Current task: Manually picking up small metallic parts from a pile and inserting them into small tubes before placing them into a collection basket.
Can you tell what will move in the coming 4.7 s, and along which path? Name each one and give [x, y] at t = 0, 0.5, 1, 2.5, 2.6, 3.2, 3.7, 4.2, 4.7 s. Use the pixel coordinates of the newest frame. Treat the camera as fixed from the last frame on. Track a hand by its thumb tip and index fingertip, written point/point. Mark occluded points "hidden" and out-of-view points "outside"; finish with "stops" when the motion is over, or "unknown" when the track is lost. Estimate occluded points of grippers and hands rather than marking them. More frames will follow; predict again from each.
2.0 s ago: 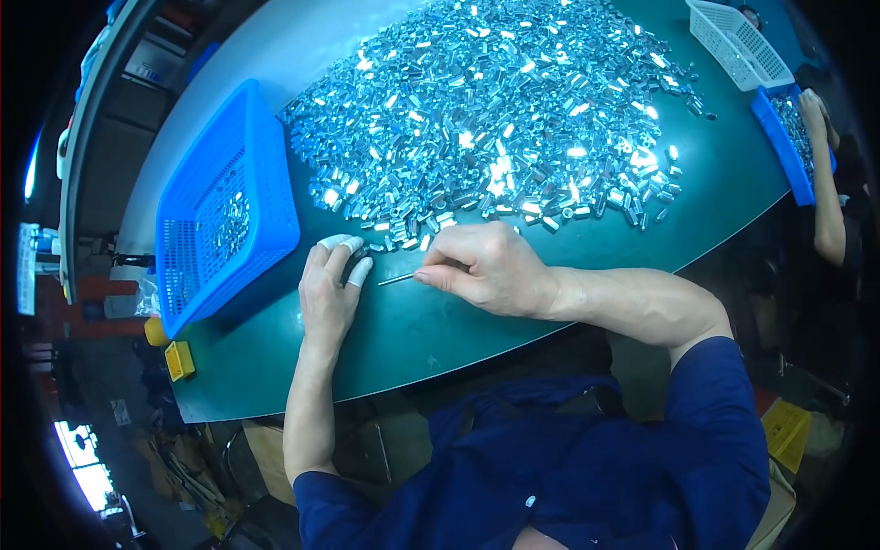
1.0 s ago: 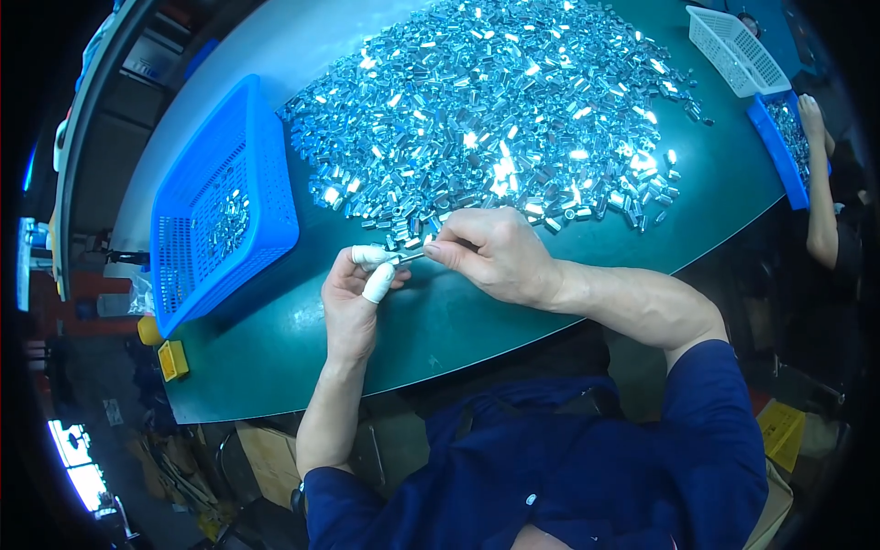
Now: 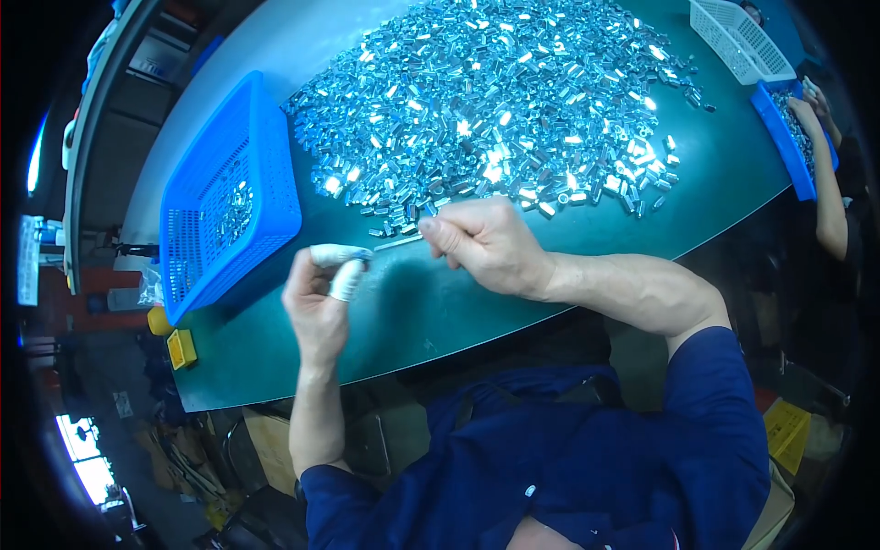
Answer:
thin metal rod: [399, 242] [396, 232] [396, 238] [413, 226] [417, 222] [409, 238] [411, 241] [414, 255] [402, 252]
small silver metal tube: hidden hidden hidden hidden hidden [377, 228] [392, 249] [410, 257] hidden
left hand: [354, 263]/[344, 253] [368, 252]/[359, 227] [373, 259]/[362, 244] [224, 221]/[213, 209] [252, 217]/[240, 200] [373, 236]/[360, 219] [393, 261]/[386, 248] [408, 269]/[400, 253] [235, 222]/[219, 205]
right hand: [424, 229]/[441, 253] [422, 216]/[440, 243] [420, 233]/[438, 241] [437, 213]/[444, 229] [441, 209]/[447, 226] [431, 228]/[437, 236] [430, 226]/[435, 231] [424, 249]/[446, 258] [423, 242]/[440, 255]

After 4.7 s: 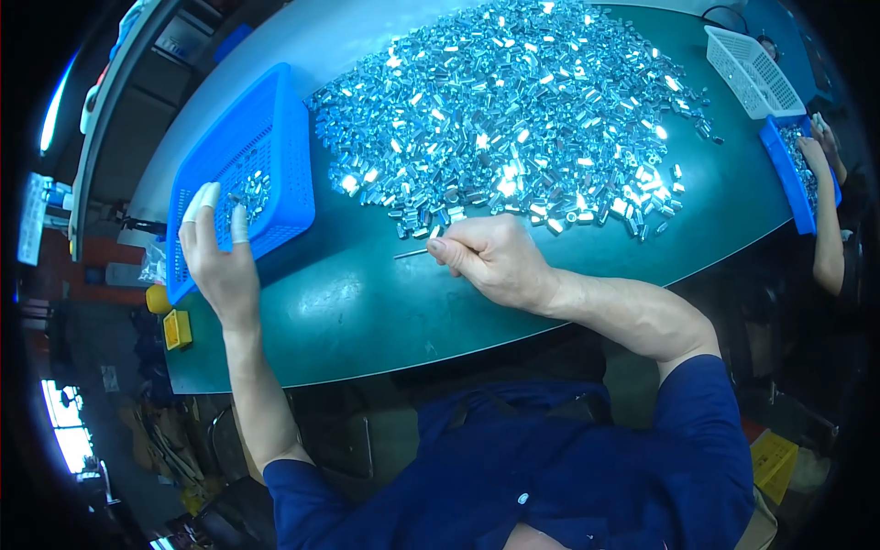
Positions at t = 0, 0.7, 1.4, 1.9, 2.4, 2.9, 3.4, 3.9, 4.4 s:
thin metal rod: [411, 253] [406, 267] [410, 271] [407, 261] [418, 238] [408, 260] stops
small silver metal tube: hidden hidden [365, 245] [381, 254] [398, 243] hidden hidden hidden hidden
left hand: [250, 208]/[236, 189] [372, 214]/[350, 176] [371, 259]/[363, 241] [375, 254]/[373, 236] [388, 247]/[391, 234] [387, 266]/[382, 253] [387, 260]/[385, 255] [394, 261]/[396, 255] [381, 261]/[382, 256]
right hand: [432, 246]/[447, 260] [426, 261]/[444, 269] [425, 266]/[446, 272] [427, 258]/[444, 262] [438, 232]/[441, 234] [420, 251]/[436, 264] [409, 264]/[422, 263] [421, 262]/[427, 253] [413, 269]/[418, 258]

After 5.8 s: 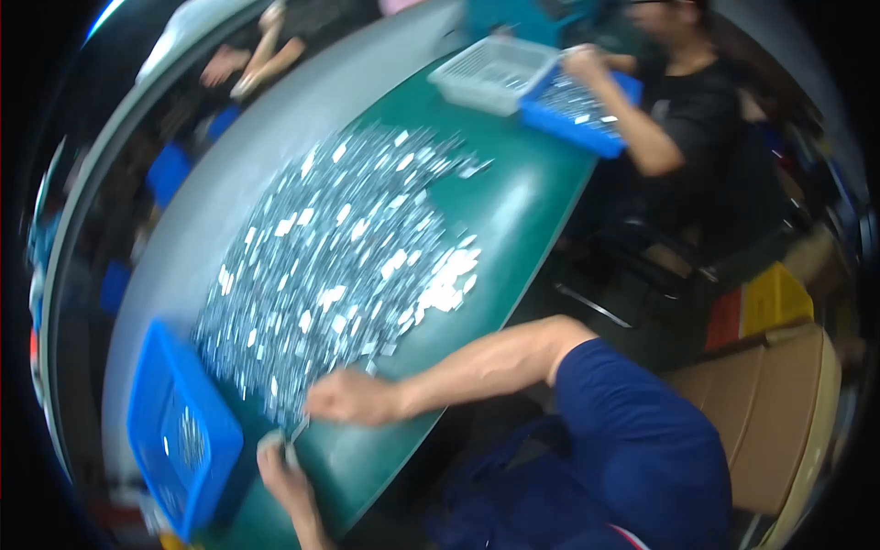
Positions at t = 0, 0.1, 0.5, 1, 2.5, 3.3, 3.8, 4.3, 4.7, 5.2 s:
thin metal rod: [298, 430] [303, 416] [313, 429] [311, 417] [302, 417] [323, 428] [308, 421] [311, 425] [312, 419] [320, 420]
small silver metal tube: hidden hidden hidden hidden [295, 428] [323, 431] hidden hidden hidden hidden
small silver metal tube: hidden hidden hidden hidden hidden hidden hidden [290, 424] [308, 430] [318, 425]
left hand: [287, 444]/[280, 435] [289, 438]/[279, 426] [301, 447]/[291, 435] [298, 435]/[294, 423] [304, 433]/[288, 428] [326, 437]/[314, 430] [251, 433]/[240, 420] [295, 430]/[285, 422] [315, 435]/[301, 428] [322, 431]/[310, 425]
right hand: [307, 411]/[324, 412] [312, 403]/[324, 402] [320, 411]/[332, 411] [319, 401]/[328, 401] [320, 408]/[325, 406] [328, 423]/[345, 417] [319, 415]/[341, 411] [322, 416]/[339, 413] [323, 410]/[330, 405] [326, 414]/[340, 411]

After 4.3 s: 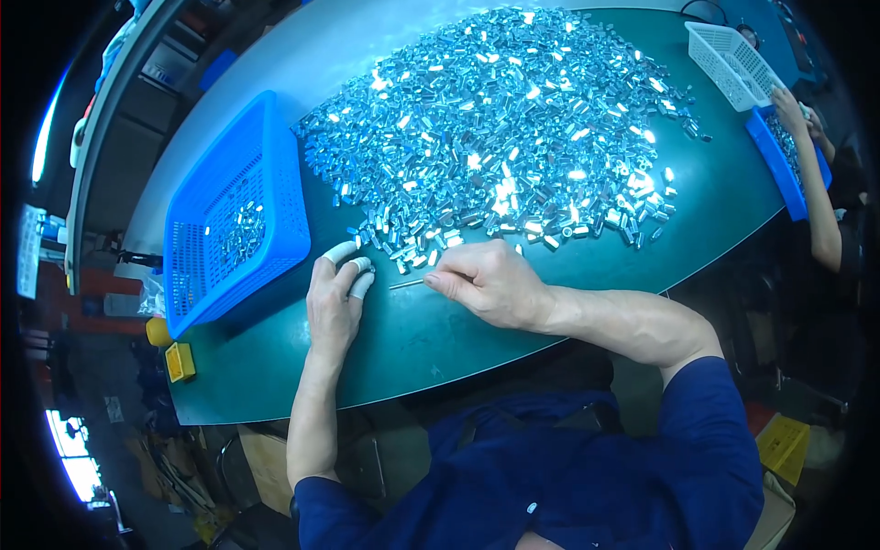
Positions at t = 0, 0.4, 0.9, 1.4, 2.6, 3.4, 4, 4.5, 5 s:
small silver metal tube: [370, 269] [393, 286] [410, 287] hidden hidden hidden hidden hidden hidden
left hand: [371, 278]/[366, 265] [396, 295]/[387, 281] [409, 295]/[402, 282] [332, 269]/[320, 259] [367, 281]/[362, 266] [402, 302]/[401, 291] [259, 257]/[250, 244] [368, 272]/[365, 254] [366, 274]/[360, 260]
right hand: [429, 280]/[446, 285] [432, 274]/[440, 272] [432, 280]/[446, 283] [434, 262]/[446, 274] [416, 276]/[434, 279] [415, 300]/[437, 303] [431, 282]/[439, 285] [427, 276]/[440, 281] [429, 273]/[434, 273]

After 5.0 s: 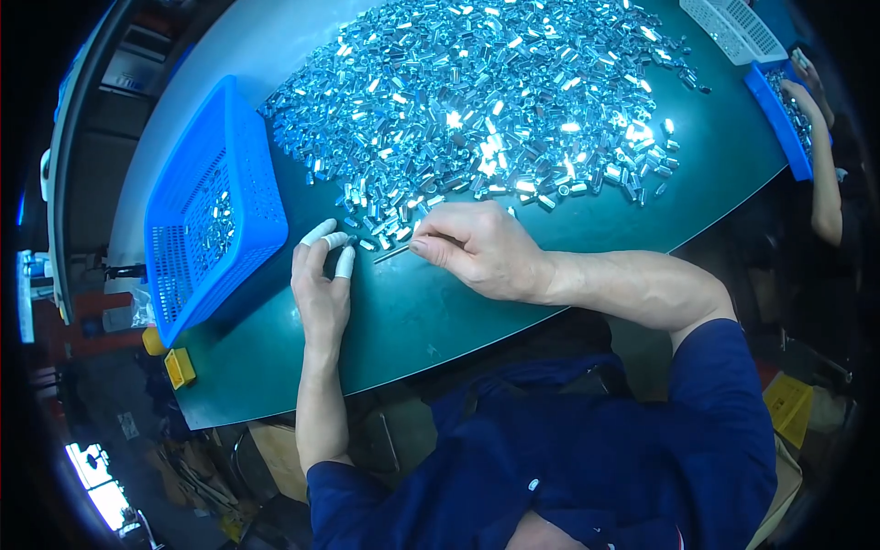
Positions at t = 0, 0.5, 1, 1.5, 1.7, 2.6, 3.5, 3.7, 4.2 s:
thin metal rod: [392, 254] [398, 248] [404, 270] [387, 267] [386, 262] [397, 256] [408, 270] [403, 272] [391, 243]
small silver metal tube: [352, 241] [379, 259] [396, 271] hidden hidden hidden hidden hidden hidden
small silver metal tube: hidden hidden hidden hidden hidden [375, 265] [401, 273] [394, 274] hidden
left hand: [350, 252]/[342, 239] [382, 267]/[373, 253] [398, 281]/[388, 266] [241, 249]/[232, 238] [338, 255]/[321, 245] [374, 274]/[369, 254] [396, 279]/[391, 262] [393, 282]/[387, 266] [286, 243]/[273, 219]
right hand: [416, 248]/[422, 246] [418, 242]/[423, 240] [417, 272]/[441, 272] [417, 263]/[441, 265] [416, 257]/[437, 259] [419, 246]/[426, 244] [415, 262]/[431, 262] [413, 266]/[427, 264] [419, 234]/[430, 241]

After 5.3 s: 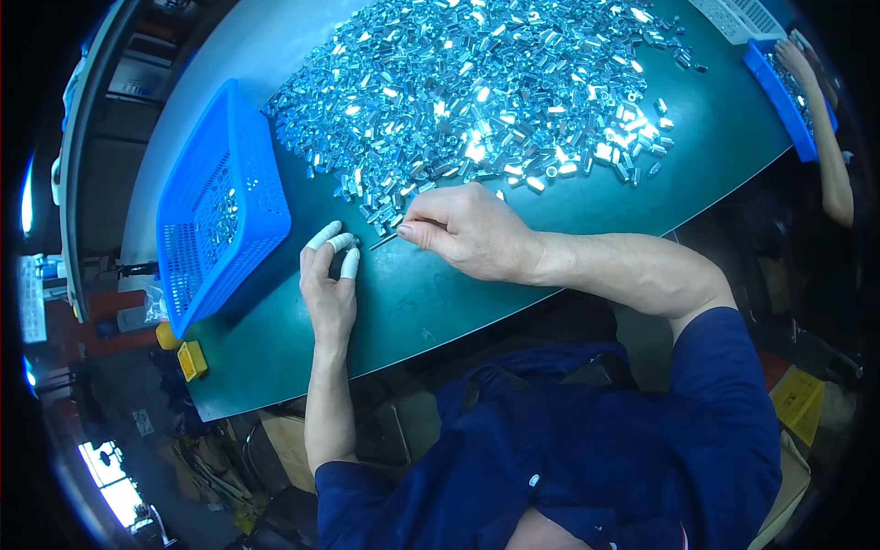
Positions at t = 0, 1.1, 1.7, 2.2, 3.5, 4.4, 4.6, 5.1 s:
thin metal rod: [384, 241] [392, 245] [380, 283] [388, 293] [405, 238] [411, 230] [408, 208] [400, 229]
small silver metal tube: [355, 243] [379, 253] hidden hidden hidden hidden hidden hidden
left hand: [354, 254]/[349, 239] [382, 262]/[376, 244] [242, 242]/[231, 229] [478, 225]/[494, 189] [399, 248]/[382, 238] [407, 248]/[391, 237] [353, 239]/[337, 231] [368, 244]/[357, 232]
right hand: [402, 232]/[415, 233] [404, 238]/[423, 245] [404, 272]/[428, 271] [415, 298]/[428, 282] [416, 227]/[423, 226] [419, 218]/[426, 222] [423, 186]/[436, 206] [410, 200]/[424, 217]

